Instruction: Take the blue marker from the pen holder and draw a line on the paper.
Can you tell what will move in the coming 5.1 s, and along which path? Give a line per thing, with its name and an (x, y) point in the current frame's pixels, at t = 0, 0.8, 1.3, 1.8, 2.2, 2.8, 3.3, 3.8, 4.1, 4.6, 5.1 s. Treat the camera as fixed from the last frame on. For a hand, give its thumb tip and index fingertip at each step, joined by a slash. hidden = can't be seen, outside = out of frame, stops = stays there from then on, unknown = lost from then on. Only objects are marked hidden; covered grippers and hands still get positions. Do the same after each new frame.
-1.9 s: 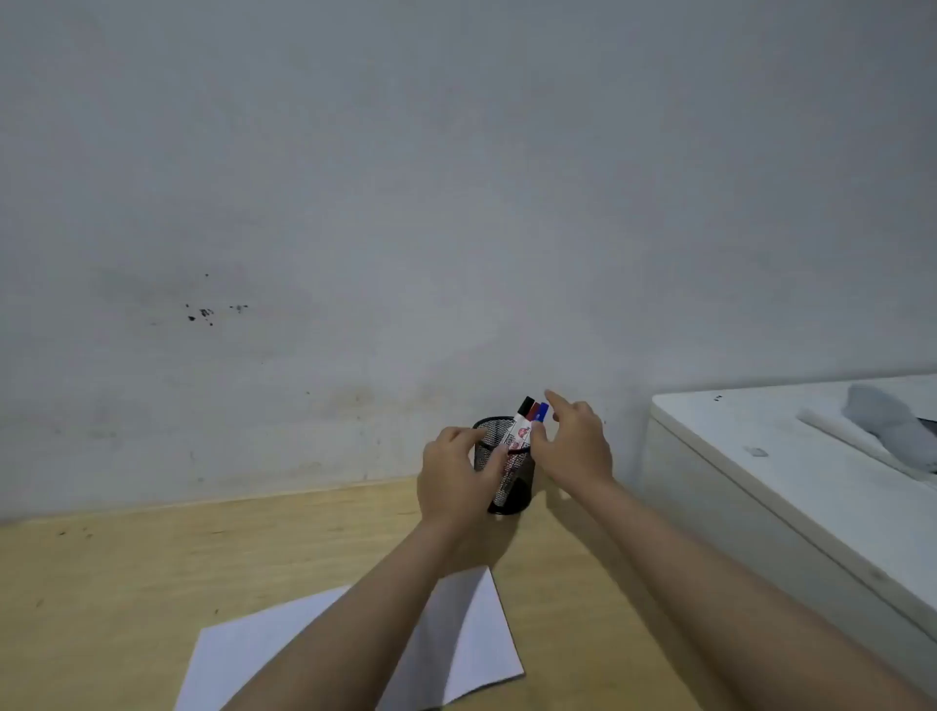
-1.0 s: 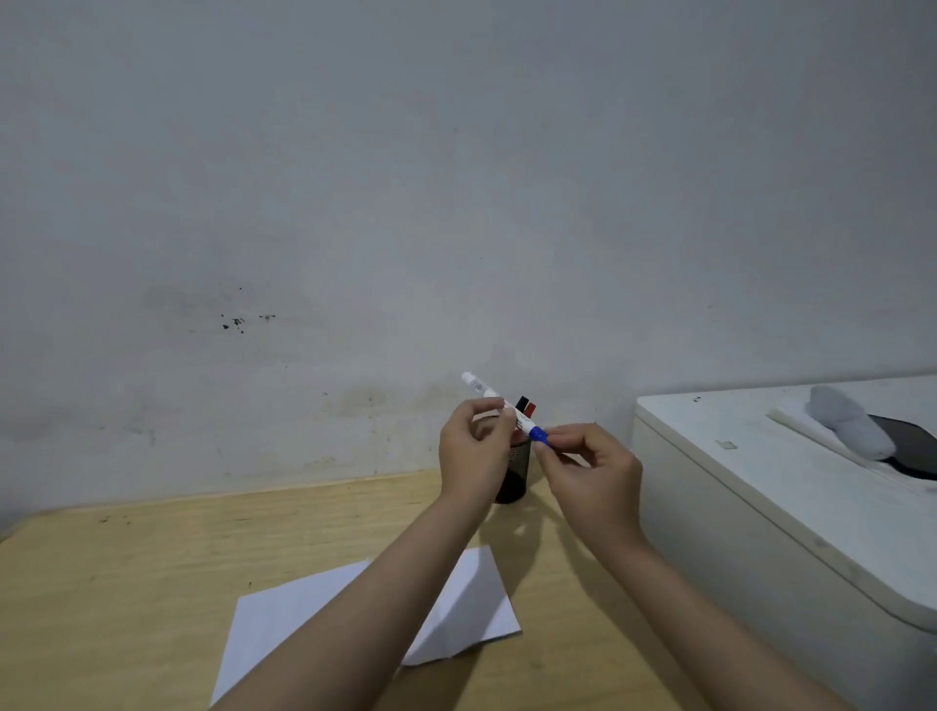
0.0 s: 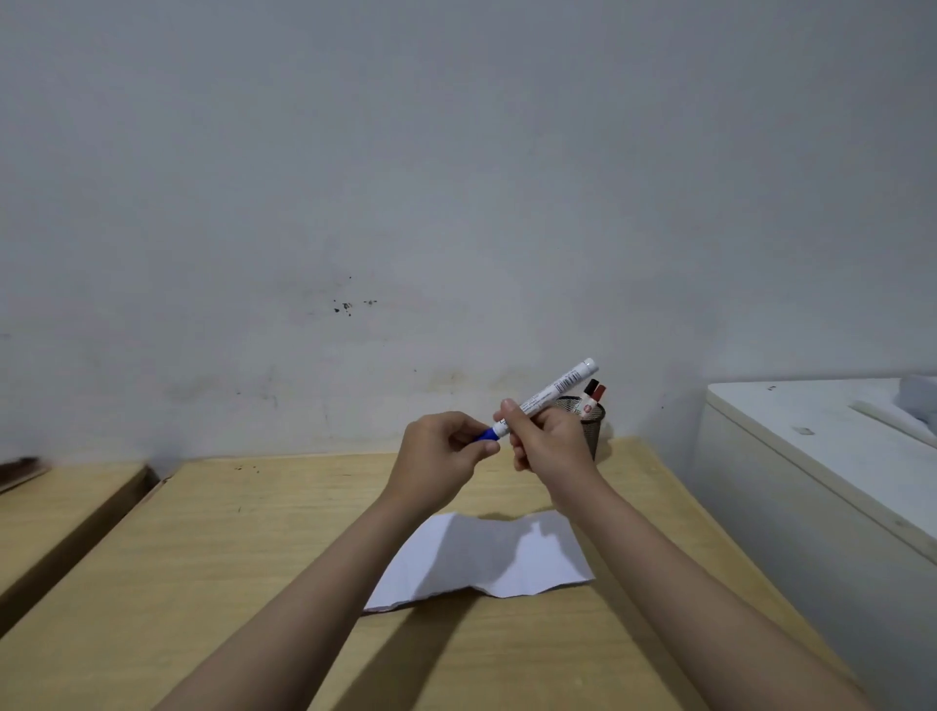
blue marker: (542, 399) (536, 430) (435, 464) (414, 508) (410, 511) (405, 513) (444, 501) (468, 477) (497, 464) (531, 448) (489, 452)
blue marker cap: (488, 435) (403, 481) (364, 502) (364, 502) (364, 502) (364, 502) (364, 502) (378, 491) (404, 463) (447, 464) (449, 442)
left hand: (494, 443)/(493, 436) (357, 503)/(369, 480) (362, 548)/(344, 522) (360, 557)/(348, 537) (362, 560)/(355, 540) (361, 560)/(353, 539) (359, 563)/(350, 525) (373, 485)/(376, 482) (391, 466)/(393, 460) (435, 466)/(439, 462) (456, 436)/(449, 434)
right hand: (504, 401)/(495, 421) (501, 435)/(494, 454) (379, 468)/(391, 473) (364, 503)/(385, 517) (366, 508)/(385, 524) (360, 516)/(378, 526) (403, 470)/(412, 494) (431, 441)/(436, 471) (446, 434)/(457, 462) (464, 428)/(490, 459) (491, 450)/(514, 434)

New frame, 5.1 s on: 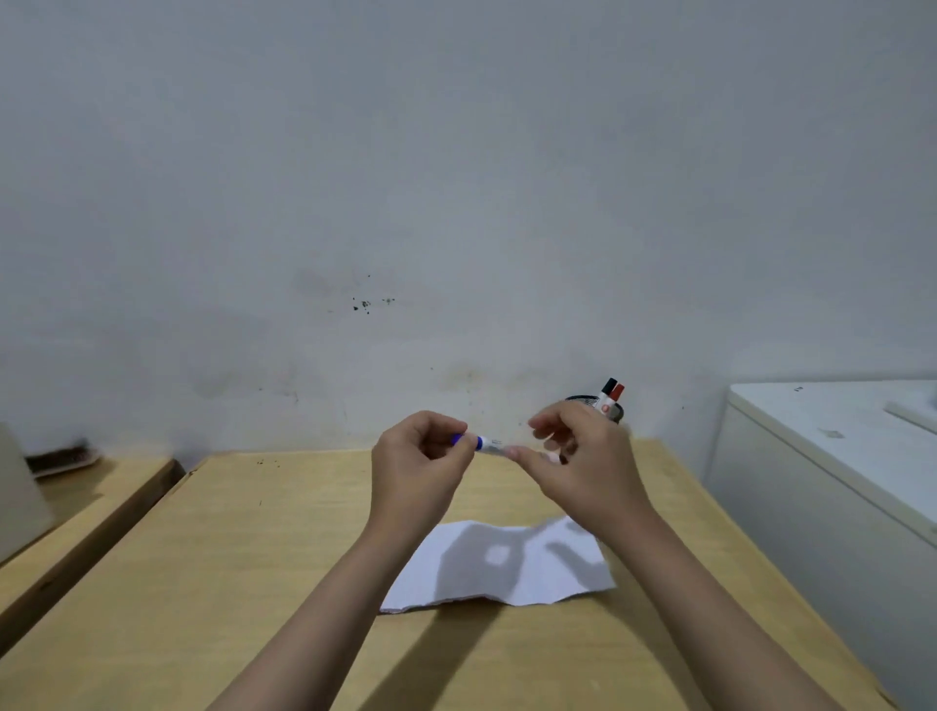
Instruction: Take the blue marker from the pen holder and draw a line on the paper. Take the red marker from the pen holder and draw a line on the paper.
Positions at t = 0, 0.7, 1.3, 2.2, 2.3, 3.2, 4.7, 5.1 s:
blue marker: (505, 450) (633, 370) (609, 416) (600, 418) stops
blue marker cap: (466, 440) (678, 329) (623, 395) stops
red marker: (609, 405) (609, 405) (609, 405) (563, 426) (537, 438) (569, 550) (441, 474) (427, 505)
red marker cap: (616, 391) (616, 391) (616, 391) (591, 468) (561, 485) (492, 600) (372, 502) (372, 502)
left hand: (473, 434)/(466, 432) (587, 403)/(568, 394) (599, 407)/(575, 403) (570, 427)/(559, 415) (546, 446)/(533, 428) (517, 607)/(518, 596) (376, 558)/(364, 532) (378, 561)/(367, 538)
right hand: (508, 448)/(531, 432) (652, 343)/(682, 317) (607, 398)/(625, 380) (578, 480)/(590, 463) (553, 505)/(563, 479) (541, 540)/(529, 563) (391, 474)/(412, 479) (384, 500)/(407, 510)

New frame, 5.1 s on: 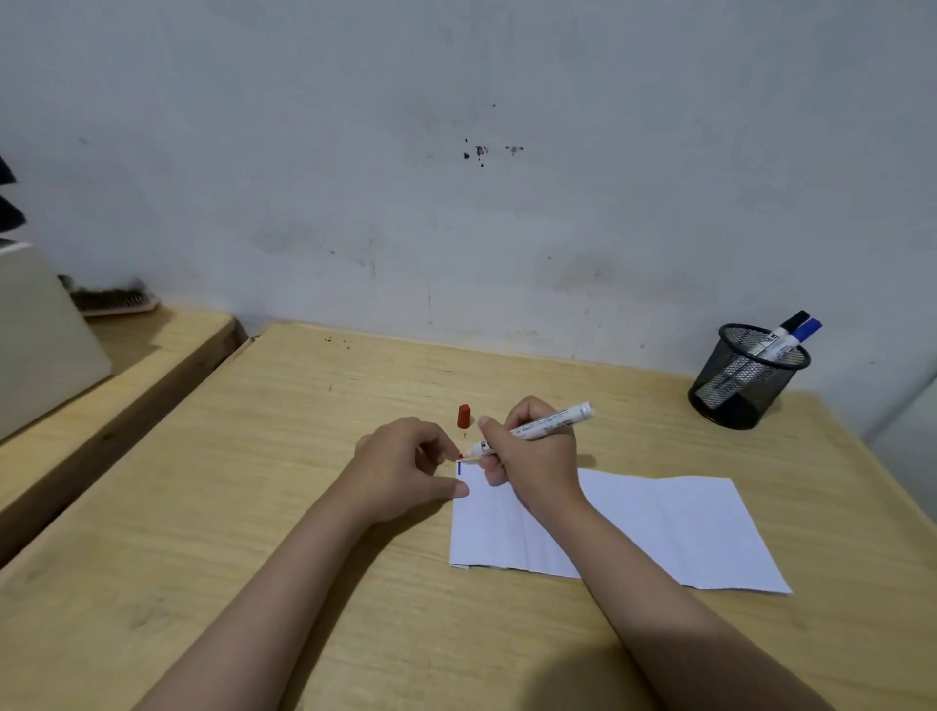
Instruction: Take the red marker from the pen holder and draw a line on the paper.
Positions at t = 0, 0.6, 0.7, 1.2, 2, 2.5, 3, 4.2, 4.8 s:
red marker: (529, 431) (527, 433) (526, 432) (561, 425) (691, 427) (867, 488) outside outside (808, 350)
red marker cap: (464, 416) (464, 416) (464, 416) (464, 416) (534, 402) (640, 443) (724, 476) outside (833, 334)
left hand: (471, 491)/(459, 459) (476, 490)/(464, 459) (476, 489)/(464, 459) (472, 488)/(458, 455) (518, 400)/(526, 395) (608, 443)/(624, 434) (681, 467)/(704, 460) (799, 319)/(769, 307) (778, 345)/(742, 346)
right hand: (482, 419)/(513, 437) (486, 429)/(512, 443) (486, 430)/(511, 442) (520, 398)/(540, 423) (634, 367)/(650, 408) (737, 391)/(786, 452) (767, 412)/(861, 487) outside (817, 326)/(842, 332)

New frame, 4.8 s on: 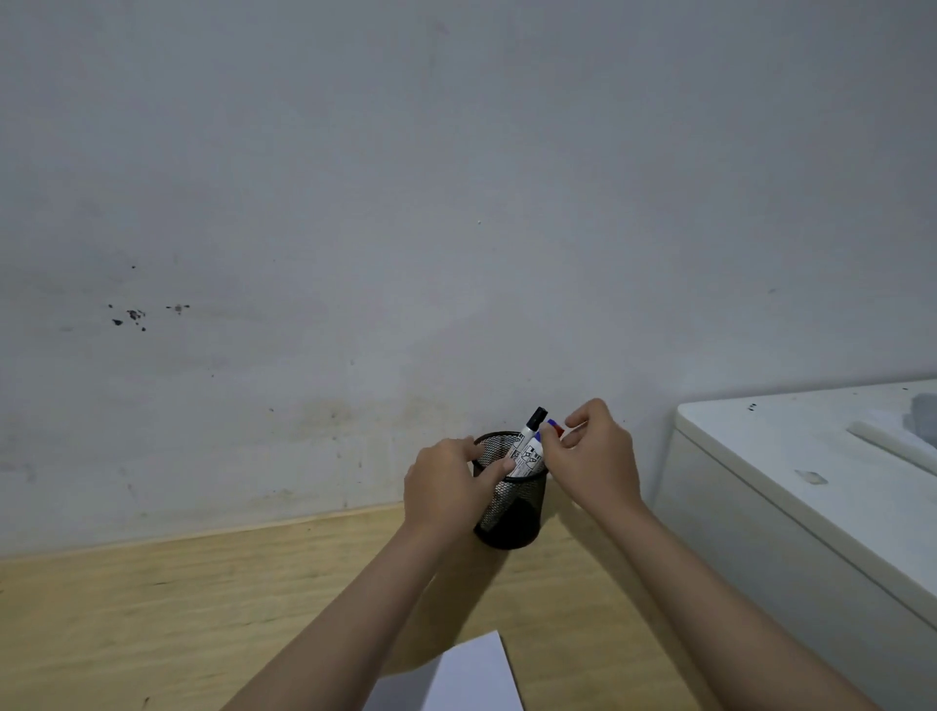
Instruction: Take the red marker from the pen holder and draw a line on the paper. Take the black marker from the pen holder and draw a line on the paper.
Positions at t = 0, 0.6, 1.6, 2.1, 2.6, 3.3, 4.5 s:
black marker: (518, 446) (519, 441) outside outside outside outside (234, 671)
black marker cap: (536, 418) (522, 404) outside outside outside outside outside
left hand: (513, 457)/(489, 461) (510, 451)/(479, 447) outside outside outside outside/(75, 682) outside
right hand: (547, 425)/(569, 425) (520, 408)/(527, 407) outside outside outside outside (148, 690)/outside

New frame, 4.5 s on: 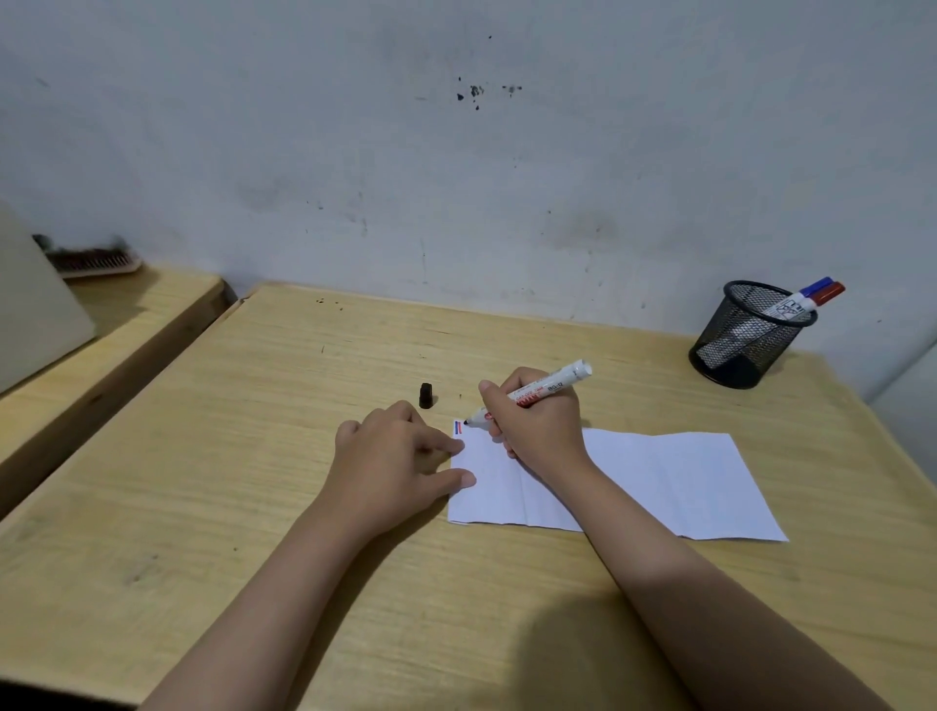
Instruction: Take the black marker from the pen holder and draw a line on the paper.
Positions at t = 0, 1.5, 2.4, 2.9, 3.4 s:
black marker: (529, 394) (606, 372) (890, 462) (735, 385) (895, 349)
black marker cap: (426, 394) (445, 381) (687, 476) (644, 403) (881, 303)
left hand: (478, 469)/(465, 435) (447, 388)/(444, 370) (674, 494)/(663, 444) (637, 404)/(634, 390) (871, 302)/(835, 282)
right hand: (484, 384)/(501, 412) (554, 331)/(558, 364) (739, 395)/(778, 464) (690, 425)/(723, 450) (875, 346)/(920, 271)

